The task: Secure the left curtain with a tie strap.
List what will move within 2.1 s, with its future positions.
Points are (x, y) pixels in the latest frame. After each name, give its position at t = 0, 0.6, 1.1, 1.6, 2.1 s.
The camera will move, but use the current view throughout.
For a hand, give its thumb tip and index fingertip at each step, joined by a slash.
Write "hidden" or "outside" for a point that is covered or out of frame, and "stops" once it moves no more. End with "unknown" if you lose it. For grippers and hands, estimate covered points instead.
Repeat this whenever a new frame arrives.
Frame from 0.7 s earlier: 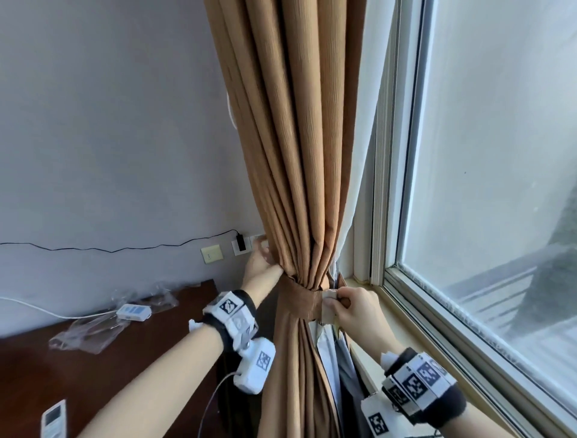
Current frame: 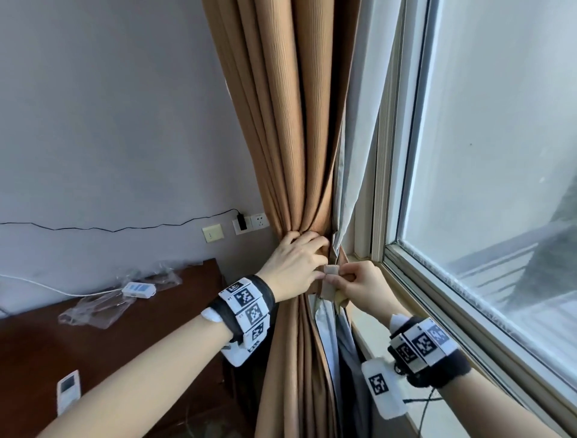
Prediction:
left hand: (322, 275)/(318, 268) (318, 262)/(316, 264) (321, 259)/(318, 260) (322, 259)/(325, 261) (330, 258)/(324, 265)
right hand: (328, 276)/(340, 290) (362, 299)/(337, 291) (335, 288)/(341, 297) (327, 269)/(322, 265) (323, 271)/(342, 262)

